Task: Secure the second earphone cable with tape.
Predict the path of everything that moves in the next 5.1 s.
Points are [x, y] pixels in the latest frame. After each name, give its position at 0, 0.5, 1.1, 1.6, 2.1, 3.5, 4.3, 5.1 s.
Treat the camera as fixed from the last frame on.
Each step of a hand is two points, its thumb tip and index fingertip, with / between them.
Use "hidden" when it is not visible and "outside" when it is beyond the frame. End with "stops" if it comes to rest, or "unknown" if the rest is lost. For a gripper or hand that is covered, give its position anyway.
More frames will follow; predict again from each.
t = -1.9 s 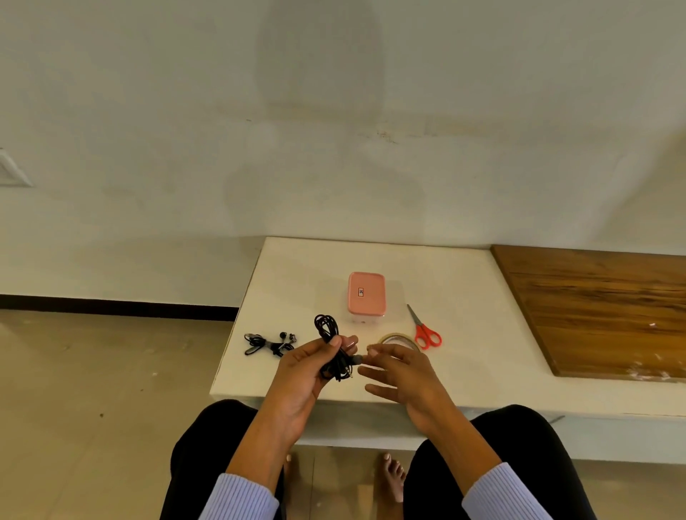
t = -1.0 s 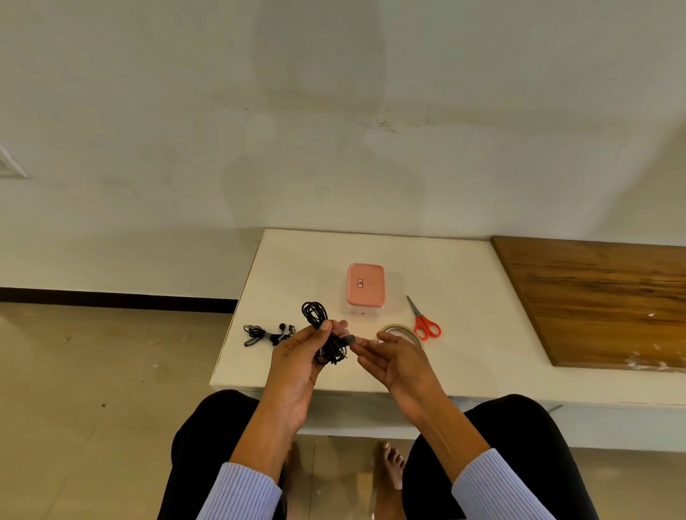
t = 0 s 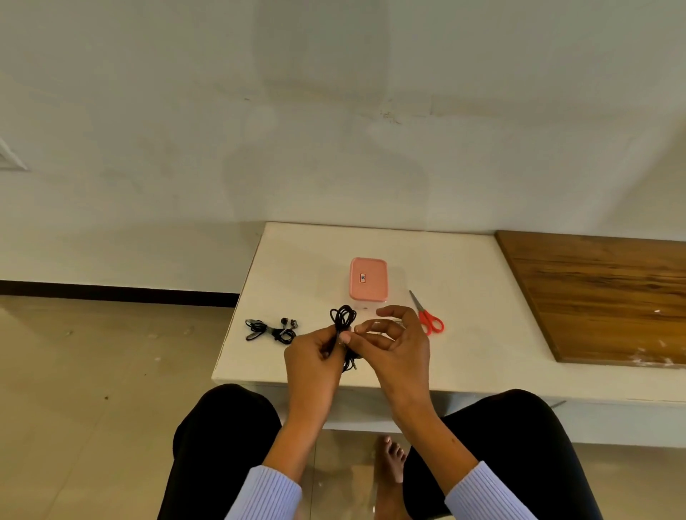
black coiled earphone cable: [343, 332] [360, 330] [349, 328] [350, 332] [359, 343] [326, 317] [339, 322] [332, 322]
left hand: [346, 331]/[360, 332] [371, 342]/[384, 330] [342, 318]/[363, 327] [348, 315]/[365, 335] [363, 332]/[368, 294] [323, 312]/[330, 317] [337, 319]/[344, 325] [330, 322]/[337, 326]
right hand: [343, 337]/[374, 313] [362, 327]/[397, 306] [363, 325]/[390, 312] [360, 334]/[366, 328] [360, 340]/[351, 338] [391, 325]/[381, 315] [372, 321]/[371, 309] [367, 332]/[363, 328]

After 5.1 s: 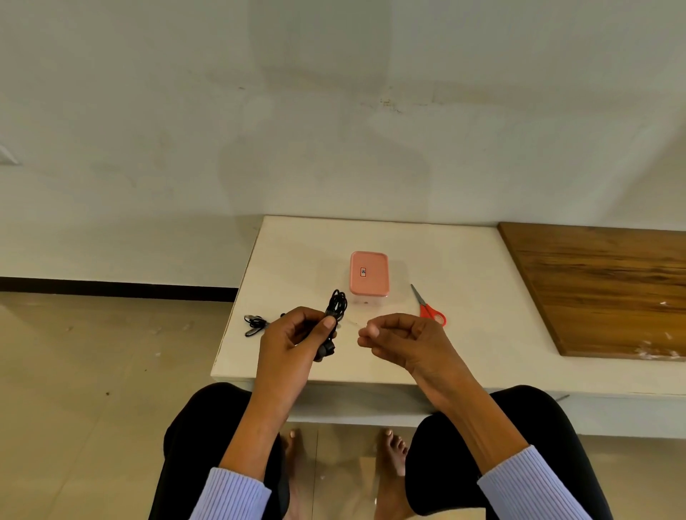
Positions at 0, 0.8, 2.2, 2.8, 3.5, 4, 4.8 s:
black coiled earphone cable: [332, 319] [328, 324] [349, 335] [352, 342] [353, 334] [358, 337] [366, 338]
left hand: [330, 319]/[337, 323] [325, 316]/[334, 322] [348, 317]/[366, 336] [354, 331]/[360, 340] [350, 324]/[363, 332] [357, 322]/[375, 341] [366, 322]/[381, 343]
right hand: [368, 330]/[365, 326] [364, 313]/[363, 342] [356, 330]/[341, 330] [358, 334]/[356, 333] [362, 332]/[351, 325] [363, 333]/[363, 337] [367, 334]/[357, 332]

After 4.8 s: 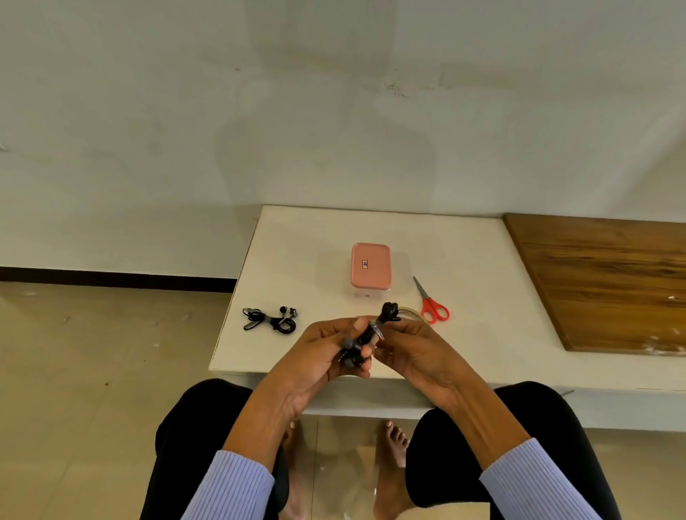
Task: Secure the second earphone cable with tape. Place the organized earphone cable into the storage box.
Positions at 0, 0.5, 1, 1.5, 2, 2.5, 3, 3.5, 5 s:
black coiled earphone cable: [369, 335] [360, 329] [360, 328] [362, 331] [350, 321] [297, 279] [285, 278] stops
pink box lid: [371, 266] [371, 266] [371, 266] [371, 266] [371, 266] [371, 266] [371, 266] [345, 300] [351, 261]
clear plastic storage box: [371, 293] [371, 293] [371, 293] [371, 293] [371, 293] [371, 293] [358, 304] [343, 316] [337, 307]
left hand: [369, 318]/[385, 340] [360, 313]/[375, 329] [364, 325]/[373, 340] [363, 320]/[370, 333] [349, 305]/[354, 319] [245, 275]/[251, 272] [253, 280]/[263, 275] [324, 291]/[329, 305] [267, 287]/[282, 294]
right hand: [370, 330]/[359, 328] [371, 328]/[363, 322] [369, 325]/[358, 318] [368, 322]/[363, 325] [359, 313]/[348, 313] [291, 275]/[296, 272] [337, 256]/[341, 251] [330, 323]/[351, 289] [294, 274]/[298, 266]

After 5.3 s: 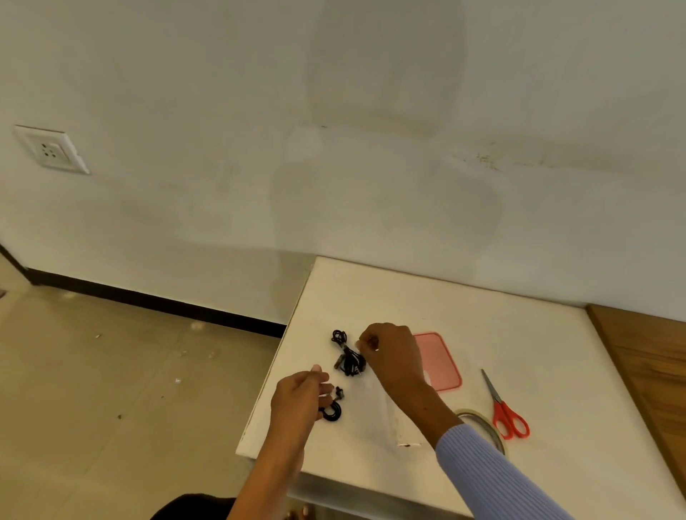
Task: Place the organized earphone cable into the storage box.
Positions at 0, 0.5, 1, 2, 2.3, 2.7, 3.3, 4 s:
black coiled earphone cable: [347, 354] [367, 337] [410, 428] [410, 428] [410, 428] [410, 428] [410, 428] hidden
black bundled earphones with earbuds: [331, 407] [331, 407] [331, 407] [410, 407] [423, 413] [423, 413] [423, 413] hidden
pink box lid: [437, 361] [437, 361] [437, 361] [437, 361] [437, 361] [431, 349] [446, 375] [415, 399]
clear plastic storage box: [405, 420] [405, 420] [405, 420] [405, 420] [405, 420] [413, 410] [396, 409] [396, 421]
left hand: [315, 365]/[330, 373] [317, 367]/[332, 376] [296, 371]/[312, 383] [353, 371]/[366, 384] [373, 369]/[385, 389] [396, 401]/[381, 394] [392, 445]/[351, 428] [399, 424]/[363, 399]
right hand: [362, 336]/[361, 341] [367, 339]/[367, 338] [407, 391]/[406, 389] [407, 394]/[420, 398] [444, 365]/[441, 366] [419, 370]/[436, 355] [459, 353]/[452, 360] [417, 372]/[424, 369]

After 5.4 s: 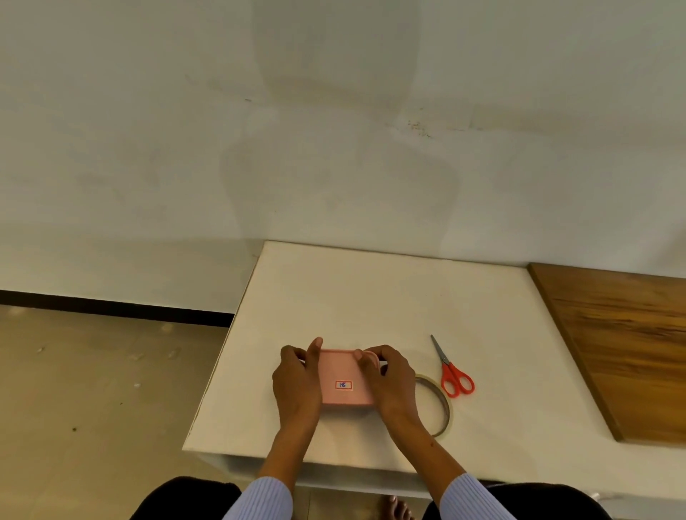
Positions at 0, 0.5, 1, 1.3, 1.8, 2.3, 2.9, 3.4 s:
pink box lid: [344, 377] [346, 375] [351, 361] [356, 354] [353, 331] stops
clear plastic storage box: [345, 399] [346, 394] [350, 377] [354, 370] [352, 346] stops
roll of tape: [427, 406] [427, 406] [427, 406] [415, 404] [402, 345] stops
left hand: [316, 337]/[306, 354] [312, 340]/[306, 357] [327, 359]/[321, 340] [352, 391]/[368, 360] [369, 357]/[362, 324] [360, 369]/[369, 347] [362, 383]/[367, 355] [362, 368]/[364, 338]
right hand: [363, 350]/[365, 352] [371, 354]/[375, 349] [388, 338]/[382, 337] [383, 414]/[400, 403] [400, 367]/[401, 343] [431, 373]/[442, 350] [432, 377]/[441, 367] [427, 375]/[444, 360]

